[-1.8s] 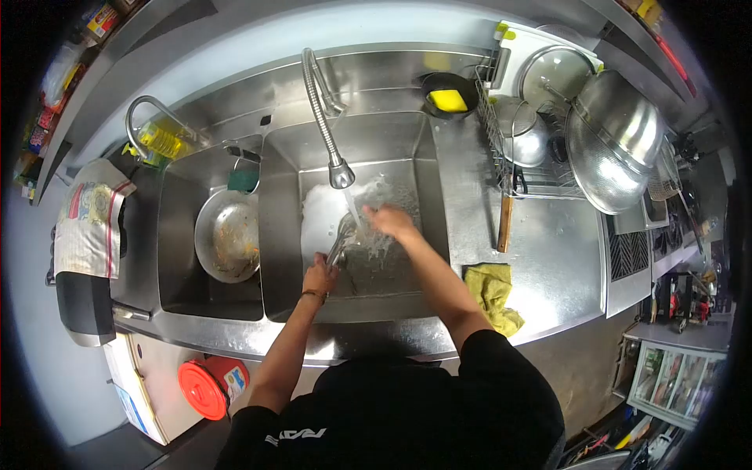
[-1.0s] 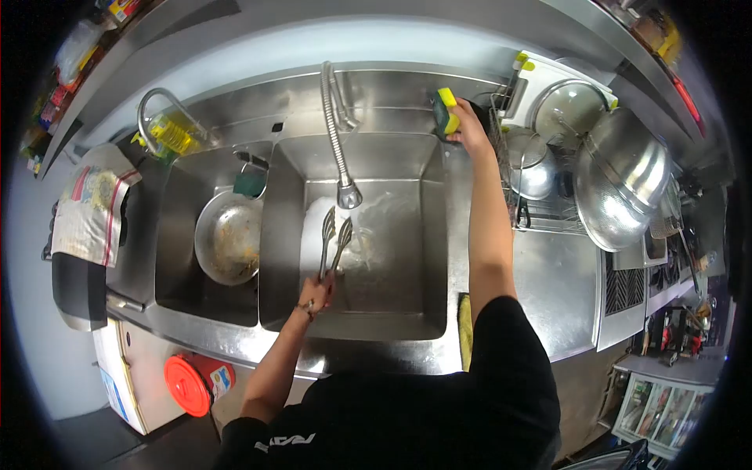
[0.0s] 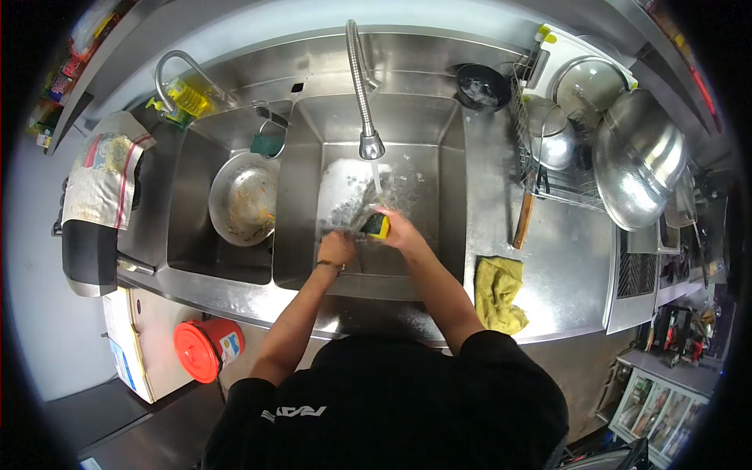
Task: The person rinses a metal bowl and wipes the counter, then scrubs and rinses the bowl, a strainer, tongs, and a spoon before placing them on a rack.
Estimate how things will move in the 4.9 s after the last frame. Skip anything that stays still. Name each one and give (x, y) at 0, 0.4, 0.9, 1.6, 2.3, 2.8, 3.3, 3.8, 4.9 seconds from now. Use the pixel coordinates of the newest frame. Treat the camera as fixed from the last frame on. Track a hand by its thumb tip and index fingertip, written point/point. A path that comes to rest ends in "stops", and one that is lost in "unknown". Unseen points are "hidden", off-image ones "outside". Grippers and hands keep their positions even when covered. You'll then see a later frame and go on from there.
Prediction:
metal tongs: (358, 219) (358, 217) (360, 229) (363, 232) (369, 224) (366, 233) (365, 227) (384, 207) (374, 224)
yellow and green sponge: (376, 226) (383, 212) (381, 222) (389, 229) (402, 201) (393, 207) (408, 204) (398, 202) (441, 177)
left hand: (354, 232)/(344, 232) (346, 234)/(341, 233) (346, 240)/(342, 238) (351, 247)/(347, 245) (365, 242)/(354, 243) (374, 248)/(361, 255) (366, 246)/(354, 242) (382, 221)/(369, 206) (374, 231)/(365, 240)
right hand: (381, 204)/(374, 204) (379, 211)/(381, 198) (385, 221)/(384, 217) (388, 219)/(388, 213) (392, 200)/(392, 206) (390, 193)/(388, 193) (409, 182)/(405, 194) (383, 202)/(381, 198) (433, 166)/(428, 181)

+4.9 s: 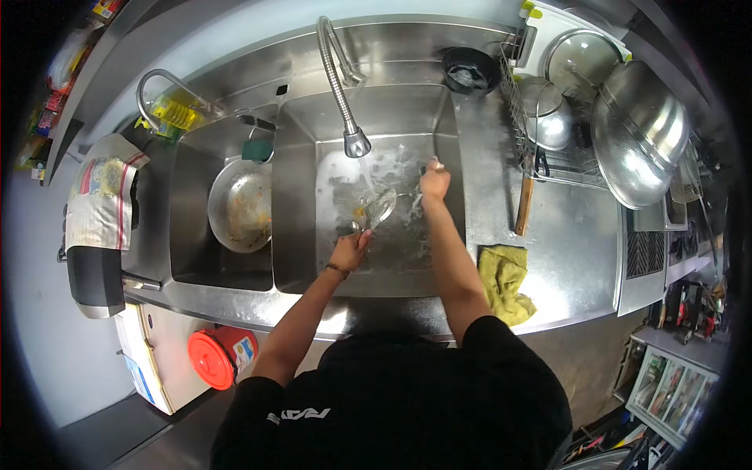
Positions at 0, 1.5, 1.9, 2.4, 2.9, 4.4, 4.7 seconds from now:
metal tongs: (370, 221) (374, 225) (375, 217) (369, 216) (354, 210) (364, 207) (383, 201)
yellow and green sponge: (436, 167) (424, 179) (401, 193) (383, 200) (377, 199) (405, 191) (395, 199)
left hand: (370, 228)/(363, 238) (368, 238)/(363, 251) (375, 232)/(365, 243) (363, 224)/(356, 238) (352, 220)/(351, 235) (368, 222)/(358, 223) (378, 222)/(368, 216)
right hand: (426, 156)/(423, 171) (419, 158)/(416, 173) (397, 172)/(393, 190) (376, 182)/(375, 184) (385, 182)/(373, 176) (418, 171)/(399, 181) (386, 193)/(385, 193)

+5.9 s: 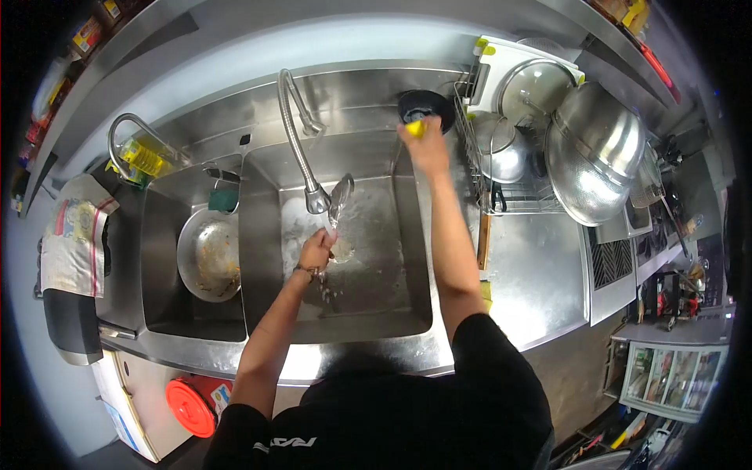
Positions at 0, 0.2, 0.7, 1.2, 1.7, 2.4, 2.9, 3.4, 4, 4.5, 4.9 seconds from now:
metal tongs: (335, 211) (324, 244) (299, 242) (334, 240) (339, 219) (338, 245) (336, 237) (337, 239) (341, 253) (328, 247) (344, 244)
yellow and green sponge: (414, 128) (415, 116) (408, 116) (342, 228) (401, 152) (422, 118) stops
left hand: (332, 232)/(332, 231) (328, 258)/(329, 261) (305, 258)/(303, 253) (332, 252)/(324, 255) (338, 233)/(333, 232) (338, 270)/(335, 267) (339, 263)/(332, 263) (340, 268)/(332, 270) (343, 286)/(336, 282) (322, 275)/(312, 270) (334, 274)/(323, 269)
right hand: (400, 127)/(424, 122) (413, 113)/(427, 102) (415, 105)/(402, 108) (334, 241)/(343, 241) (392, 150)/(410, 137) (338, 245)/(333, 240) (328, 232)/(327, 236) (325, 232)/(323, 234) (329, 234)/(325, 233) (355, 225)/(336, 232) (345, 235)/(338, 239)

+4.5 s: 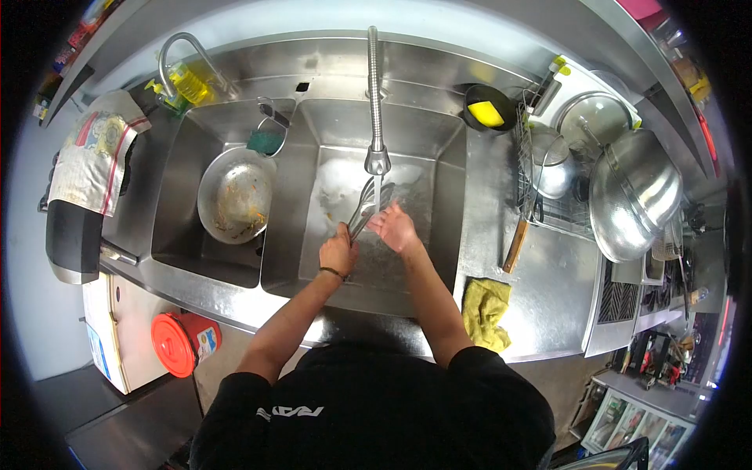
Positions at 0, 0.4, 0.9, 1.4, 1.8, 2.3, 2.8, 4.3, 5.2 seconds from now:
metal tongs: (363, 213) (380, 213) (403, 212) (565, 164) (562, 186) stops
yellow and green sponge: (485, 114) (485, 114) (485, 114) (485, 114) (485, 114) (482, 113) (480, 96) (372, 231) (348, 217)
metal spoon: (344, 241) (344, 241) (344, 241) (344, 241) (345, 240) (392, 203) (369, 207) (350, 233) (339, 229)
left hand: (354, 238)/(345, 231) (366, 240)/(357, 232) (380, 224)/(377, 211) (345, 255)/(341, 256) (349, 250)/(347, 252) (384, 212)/(383, 216) (366, 211)/(374, 221) (346, 246)/(347, 252) (340, 235)/(341, 243)
right hand: (396, 198)/(376, 200) (387, 205)/(378, 207) (408, 229)/(422, 220) (554, 171)/(574, 163) (545, 203)/(554, 195) (493, 102)/(496, 93) (472, 91)/(477, 80) (378, 208)/(367, 218) (349, 199)/(341, 204)

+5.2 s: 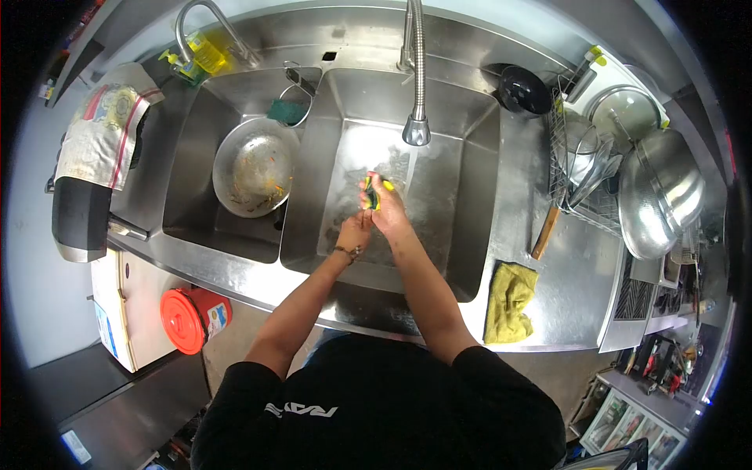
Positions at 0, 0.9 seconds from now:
yellow and green sponge: (375, 192) (417, 191)
metal spoon: (369, 202) (391, 191)
left hand: (368, 209)/(367, 218) (390, 191)/(392, 198)
right hand: (380, 171)/(370, 177) (418, 164)/(413, 182)

